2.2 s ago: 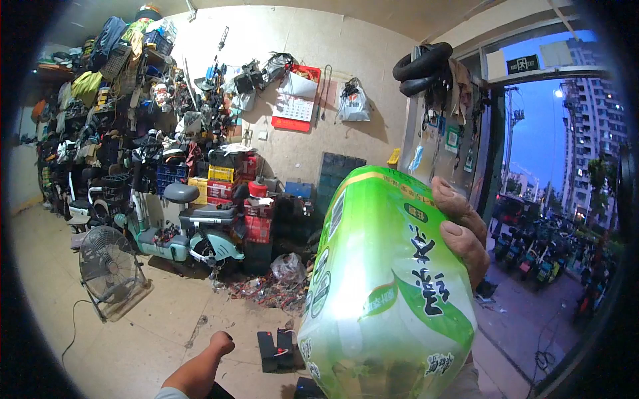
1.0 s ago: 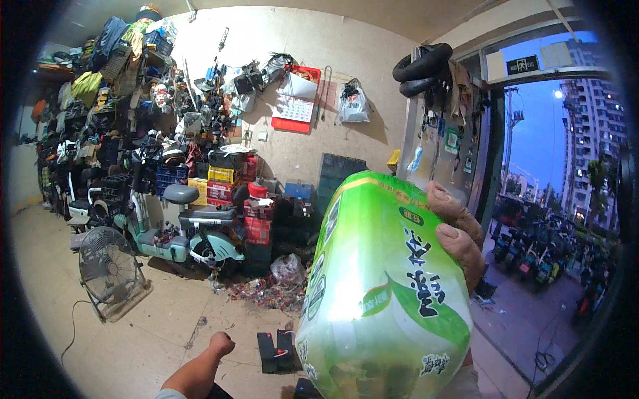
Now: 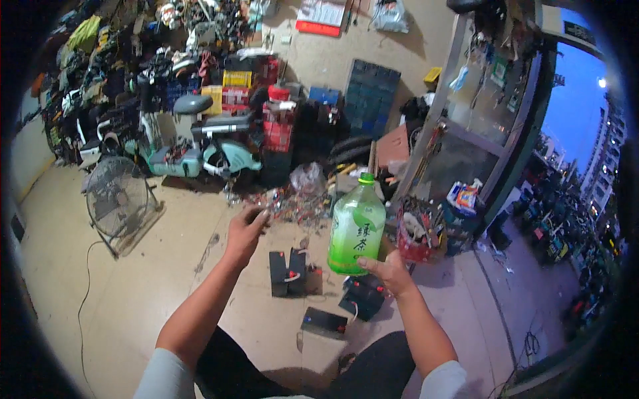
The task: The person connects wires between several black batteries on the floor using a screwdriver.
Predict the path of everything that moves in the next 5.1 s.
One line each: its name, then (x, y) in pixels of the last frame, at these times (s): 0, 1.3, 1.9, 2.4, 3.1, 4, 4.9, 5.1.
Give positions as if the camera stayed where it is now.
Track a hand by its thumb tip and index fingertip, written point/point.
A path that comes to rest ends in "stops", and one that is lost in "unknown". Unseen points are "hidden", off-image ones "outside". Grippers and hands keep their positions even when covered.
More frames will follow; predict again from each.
green tea bottle: (356, 229) (321, 270) (344, 280) (355, 285) (345, 311) hidden hidden hidden
left hand: (266, 213)/(268, 211) (276, 229)/(288, 233) (311, 229)/(319, 229) (330, 243)/(332, 238) (322, 246)/(338, 238) (287, 266)/(283, 273) (280, 272)/(277, 277) (289, 281)/(279, 284)
right hand: (361, 262)/(362, 232) (320, 295)/(334, 264) (340, 303)/(362, 269) (343, 307)/(367, 279) (336, 326)/(354, 306) unknown

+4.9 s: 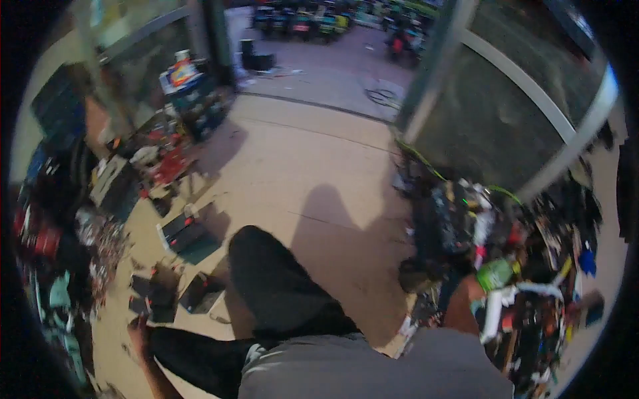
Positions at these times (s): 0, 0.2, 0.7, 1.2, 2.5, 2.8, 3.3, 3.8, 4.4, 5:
black battery with loose white wire: (201, 293) (201, 293) (201, 293) (201, 293) (216, 292) (215, 292) (191, 312) (186, 314) (192, 310) (195, 306)
left hand: (141, 315)/(147, 318) (149, 311)/(154, 320) (142, 364)/(144, 363) (185, 370)/(173, 361) (214, 275)/(229, 270) (218, 275)/(225, 276) (192, 326)/(202, 326) (199, 310)/(197, 328) (202, 320)/(186, 329) (182, 319)/(186, 318)
right hand: (476, 273)/(483, 283) (468, 249)/(474, 254) outside/(180, 397) outside (204, 294)/(193, 285) (198, 291)/(187, 281) (201, 288)/(189, 281) (194, 287)/(187, 281) (184, 299)/(183, 287) (189, 293)/(202, 292)

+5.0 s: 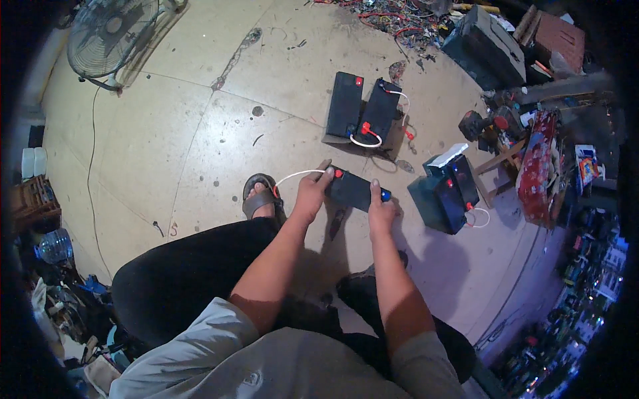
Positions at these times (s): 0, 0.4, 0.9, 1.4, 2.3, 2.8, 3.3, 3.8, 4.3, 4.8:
left hand: (332, 171)/(332, 166) (334, 192)/(318, 173) (337, 195)/(321, 175) (305, 192)/(316, 188) (311, 191)/(323, 187) (310, 194)/(322, 192) (312, 197)/(319, 188) (305, 195)/(318, 193) (306, 183)/(312, 177) (332, 178)/(318, 173)
right hand: (374, 183)/(373, 195) (374, 183)/(373, 194) (374, 183)/(374, 196) (372, 184)/(374, 195) (367, 195)/(380, 193) (366, 200)/(379, 196) (367, 201)/(378, 196) (360, 198)/(374, 194) (368, 184)/(379, 183) (434, 221)/(457, 203)

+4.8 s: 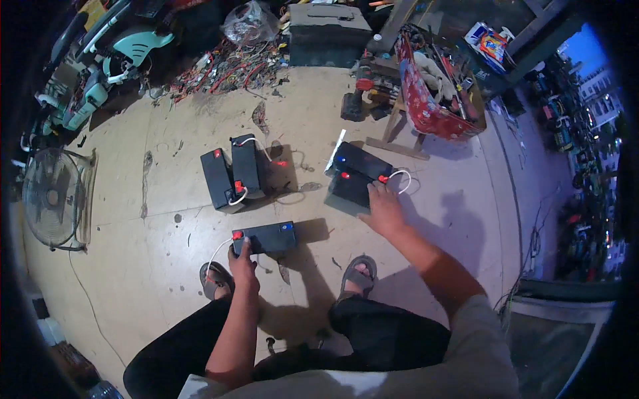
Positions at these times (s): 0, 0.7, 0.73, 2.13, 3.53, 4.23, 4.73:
black battery with red terminal: (354, 194) (348, 211) stops
left hand: (245, 239)/(240, 240) (245, 234)/(243, 242) (245, 235)/(242, 242) (244, 235)/(241, 241) (318, 235)/(319, 230) (328, 294)/(326, 287) (345, 307)/(344, 292)
right hand: (361, 215)/(371, 184) (353, 229)/(354, 199) stops

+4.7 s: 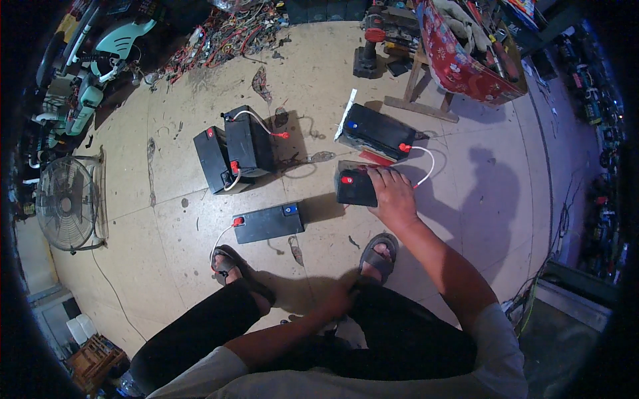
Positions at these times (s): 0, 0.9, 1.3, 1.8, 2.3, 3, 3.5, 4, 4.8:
left hand: (362, 290)/(363, 273) (356, 302)/(357, 294) (356, 300)/(355, 302) (368, 293)/(364, 280) (373, 285)/(377, 275) (414, 318)/(418, 308) outside (207, 326)/(212, 320) (214, 324)/(219, 321)

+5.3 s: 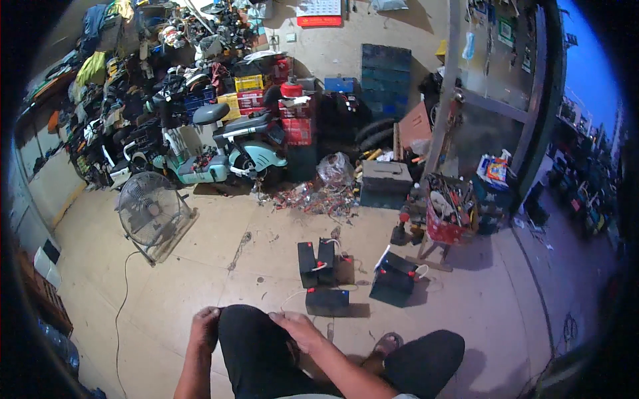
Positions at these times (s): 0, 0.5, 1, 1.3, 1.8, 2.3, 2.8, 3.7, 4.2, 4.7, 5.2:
yellow-handled screwdriver: hidden hidden hidden hidden hidden hidden hidden (464, 210) (475, 205) (428, 200) (367, 262)
left hand: (215, 313)/(220, 314) (194, 251)/(195, 260) (265, 241)/(261, 243) (248, 253)/(244, 251) (258, 261)/(252, 262) (250, 264)/(248, 260) (260, 271)/(258, 264) (280, 268)/(279, 260) (286, 265)/(287, 258) (300, 262)/(307, 254) (336, 274)/(345, 263)
right hand: (271, 319)/(267, 325) (297, 329)/(298, 321) (438, 313)/(447, 310) (427, 308)/(431, 303) (419, 311)/(422, 305) (412, 304)/(416, 299) (456, 225)/(461, 220) (456, 214)/(461, 221) (470, 209)/(468, 214) (435, 210)/(431, 219) (379, 275)/(379, 261)

